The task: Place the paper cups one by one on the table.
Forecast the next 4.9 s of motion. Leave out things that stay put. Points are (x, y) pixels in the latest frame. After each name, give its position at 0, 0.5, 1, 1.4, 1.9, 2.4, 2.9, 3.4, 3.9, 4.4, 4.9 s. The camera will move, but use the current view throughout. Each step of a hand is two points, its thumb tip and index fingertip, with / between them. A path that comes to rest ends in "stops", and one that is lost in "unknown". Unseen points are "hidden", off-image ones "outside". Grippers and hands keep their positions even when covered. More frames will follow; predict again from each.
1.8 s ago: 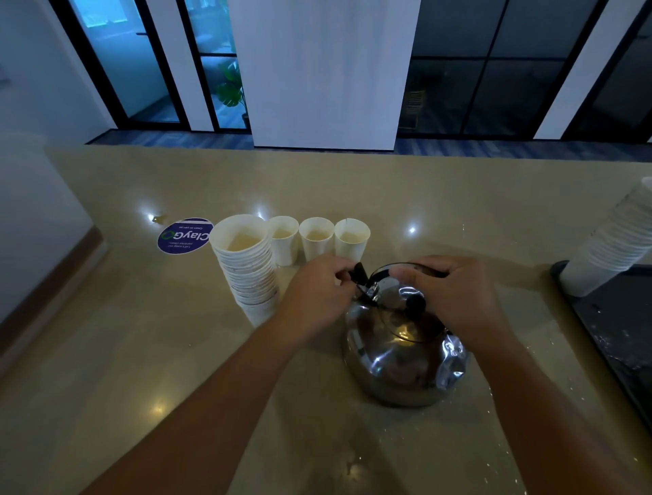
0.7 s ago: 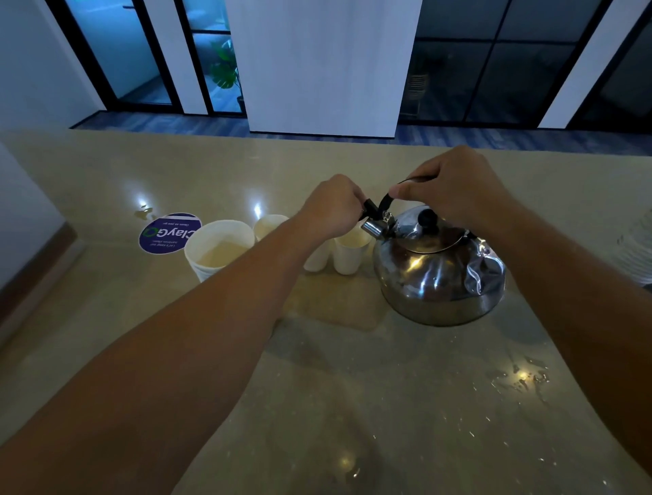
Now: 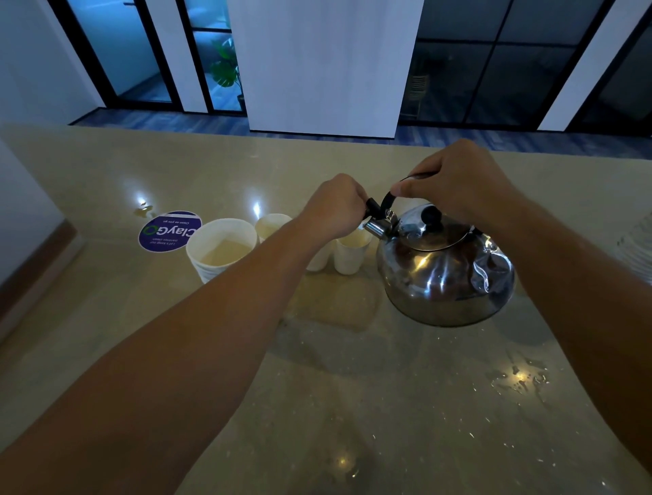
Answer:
steel kettle with black handle: (444, 265) (439, 267) (444, 312) (431, 378) (428, 386) (398, 387) stops
stack of white paper cups: (224, 258) (224, 258) (224, 258) (224, 258) (224, 258) (224, 258) (234, 277) (242, 290) (199, 298) stops
white paper cup: (222, 244) (222, 244) (222, 244) (222, 244) (222, 244) (222, 244) (233, 240) (242, 234) (277, 263) (264, 277) (259, 274)
left hand: (350, 204)/(369, 207) (356, 199)/(378, 198) (357, 234)/(390, 235) (347, 292)/(374, 291) (350, 332)/(363, 283) (262, 362)/(217, 334) (280, 295)/(201, 237) (283, 311)/(211, 253) (247, 314)/(151, 266) (245, 319)/(149, 271) (248, 322)/(144, 275)
right hand: (390, 184)/(400, 182) (406, 174)/(412, 177) (438, 219)/(437, 223) (422, 294)/(419, 286) (416, 293)/(413, 290) (332, 266)/(322, 260) (241, 256)/(233, 251) (266, 232)/(259, 223) (292, 258)/(284, 257) (277, 277)/(270, 280) (278, 273)/(269, 237)

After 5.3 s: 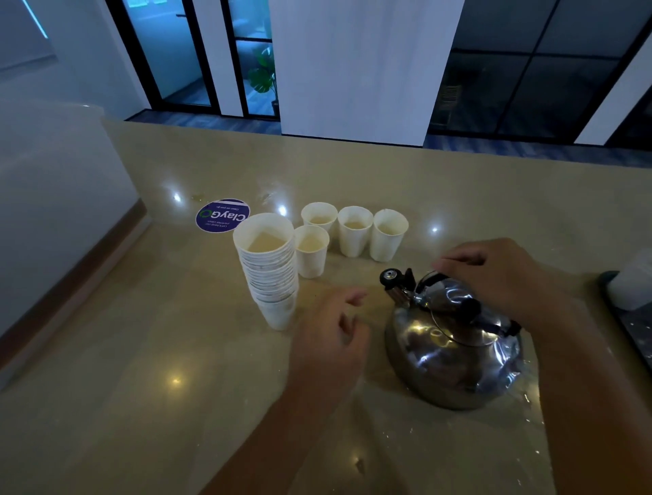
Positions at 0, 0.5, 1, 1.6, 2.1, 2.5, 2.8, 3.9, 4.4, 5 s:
steel kettle with black handle: (454, 342) (458, 347) (440, 334) (401, 265) (383, 256) (382, 252) (384, 248) (385, 249) (418, 281) (461, 344)
left hand: (361, 316)/(367, 287) (418, 290)/(410, 257) (397, 262)/(407, 271) (340, 177)/(361, 188) (319, 179)/(343, 184) (317, 182)/(338, 187) (317, 181)/(338, 187) (325, 176)/(345, 171) (376, 185)/(398, 187) (421, 257)/(444, 259)
right hand: (431, 261)/(433, 265) (457, 266)/(460, 271) (434, 252)/(438, 251) (377, 173)/(379, 178) (347, 170)/(352, 173) (338, 170)/(345, 175) (339, 168)/(345, 171) (350, 163)/(357, 165) (434, 168)/(461, 213) (479, 248)/(488, 291)

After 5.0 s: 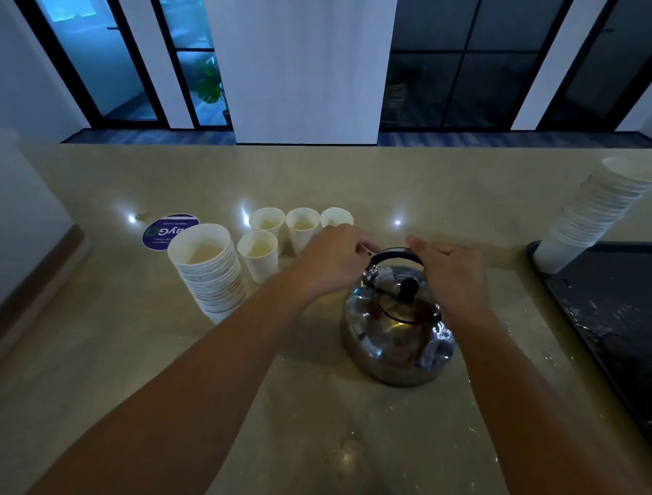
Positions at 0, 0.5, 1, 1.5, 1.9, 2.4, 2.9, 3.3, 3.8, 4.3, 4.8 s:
steel kettle with black handle: (398, 325) (403, 325) (377, 322) (377, 322) (377, 322) (377, 322) (377, 322) (377, 322) (377, 322) (377, 322) (401, 328)
stack of white paper cups: (211, 278) (211, 278) (211, 278) (236, 275) (251, 275) (233, 281) (217, 289) (216, 288) (216, 287) (209, 304) (209, 304)
white paper cup: (200, 246) (200, 246) (200, 246) (234, 247) (250, 245) (285, 189) (304, 252) (293, 263) (292, 257) stops
white paper cup: hidden hidden hidden hidden hidden (231, 257) (214, 264) (214, 264) (214, 263) (209, 266) (209, 266)
left hand: (360, 249)/(382, 248) (353, 288)/(375, 269) (232, 323)/(182, 310) (270, 285)/(207, 242) (279, 290)/(223, 247) (265, 294)/(196, 259) (253, 296)/(175, 267) (253, 296)/(171, 268) (254, 294)/(170, 268) (309, 299)/(310, 270) (371, 272)/(365, 241)
right hand: (409, 234)/(421, 273) (427, 237)/(429, 276) (281, 259)/(274, 254) (245, 256)/(239, 257) (259, 256)/(256, 261) (323, 166)/(316, 163) (313, 248)/(306, 246) (308, 264)/(306, 271) (300, 263)/(292, 243) (372, 219)/(364, 212) (416, 241)/(409, 243)

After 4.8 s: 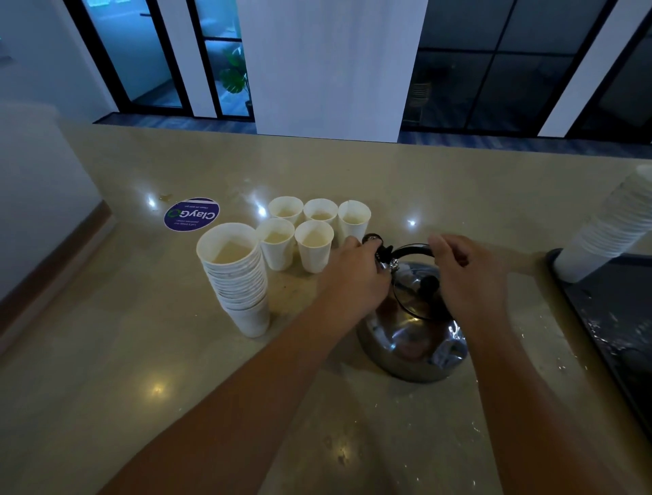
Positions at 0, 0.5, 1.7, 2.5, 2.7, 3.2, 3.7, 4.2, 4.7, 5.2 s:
steel kettle with black handle: (413, 322) (403, 315) (375, 259) (377, 255) (378, 254) (380, 253) (380, 253) (429, 298) (442, 325) (424, 313)
left hand: (385, 264)/(382, 234) (356, 251)/(370, 255) (305, 193)/(326, 197) (307, 195)/(321, 202) (304, 198)/(318, 205) (306, 198)/(320, 202) (316, 182)/(340, 183) (383, 221)/(398, 229) (405, 251)/(417, 258) (350, 280)/(374, 255)
right hand: (434, 237)/(426, 239) (407, 236)/(404, 233) (341, 169)/(347, 167) (332, 169)/(339, 167) (332, 169)/(337, 168) (334, 170)/(340, 168) (360, 156)/(364, 154) (429, 209)/(435, 212) (448, 244)/(451, 248) (402, 233)/(395, 220)

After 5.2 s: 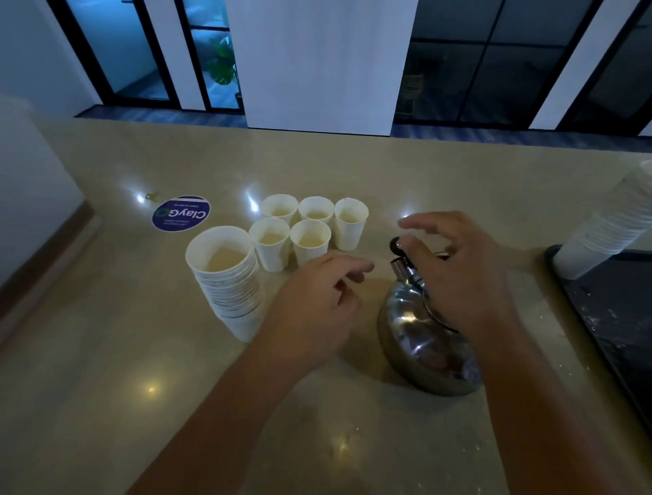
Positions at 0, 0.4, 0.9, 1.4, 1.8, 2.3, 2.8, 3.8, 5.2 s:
steel kettle with black handle: (428, 335) (428, 335) (428, 335) (428, 335) (428, 335) (428, 335) (428, 335) (445, 326) (436, 255)
stack of white paper cups: (228, 283) (228, 283) (247, 283) (244, 273) (224, 262) (230, 258) stops
white paper cup: (220, 251) (220, 251) (258, 258) (332, 192) (352, 245) (346, 251) (356, 246) stops
left hand: (350, 285)/(375, 259) (217, 314)/(172, 289) (282, 295)/(231, 242) (278, 285)/(223, 235) (254, 265)/(195, 230) (259, 266)/(201, 234) (320, 308)/(303, 270) (404, 260)/(423, 241) (357, 193)/(374, 187)
right hand: (404, 236)/(397, 222) (278, 284)/(268, 260) (281, 278)/(267, 272) (379, 191)/(371, 179) (363, 248)/(356, 232) (354, 257)/(342, 253) (392, 248)/(382, 237) (454, 257)/(462, 253) (388, 172)/(395, 168)

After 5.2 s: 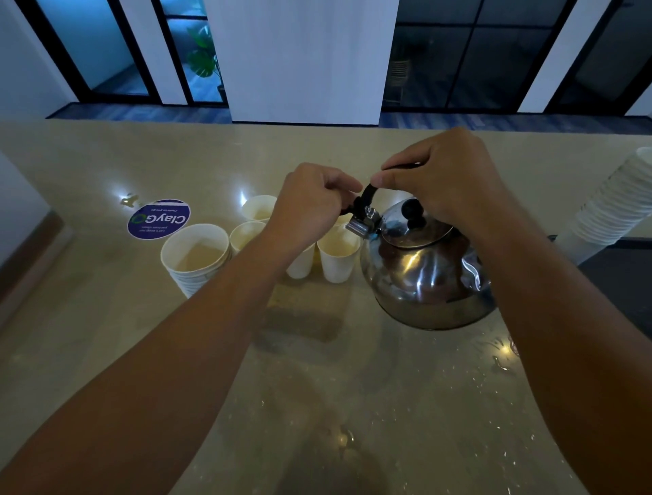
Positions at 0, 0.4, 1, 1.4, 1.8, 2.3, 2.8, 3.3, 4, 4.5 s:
steel kettle with black handle: (428, 263) (431, 263) (429, 266) (427, 268) (435, 283) (442, 305) (436, 300) stops
stack of white paper cups: (197, 265) (197, 265) (197, 265) (197, 265) (197, 265) (197, 265) (197, 265) (197, 265) (222, 271) (224, 279)
left hand: (341, 193)/(360, 186) (344, 191)/(361, 184) (344, 196)/(361, 187) (347, 187)/(369, 178) (397, 184)/(421, 182) (421, 227)/(440, 221) (396, 265)/(418, 243) (203, 291)/(112, 269) (253, 279)/(198, 234) (263, 295)/(196, 247)
right hand: (373, 171)/(381, 165) (374, 170)/(383, 164) (373, 177)/(380, 169) (390, 167)/(395, 162) (447, 184)/(451, 181) (458, 221)/(463, 219) (455, 208)/(454, 191) (260, 249)/(244, 232) (230, 263)/(221, 256) (221, 274)/(214, 271)

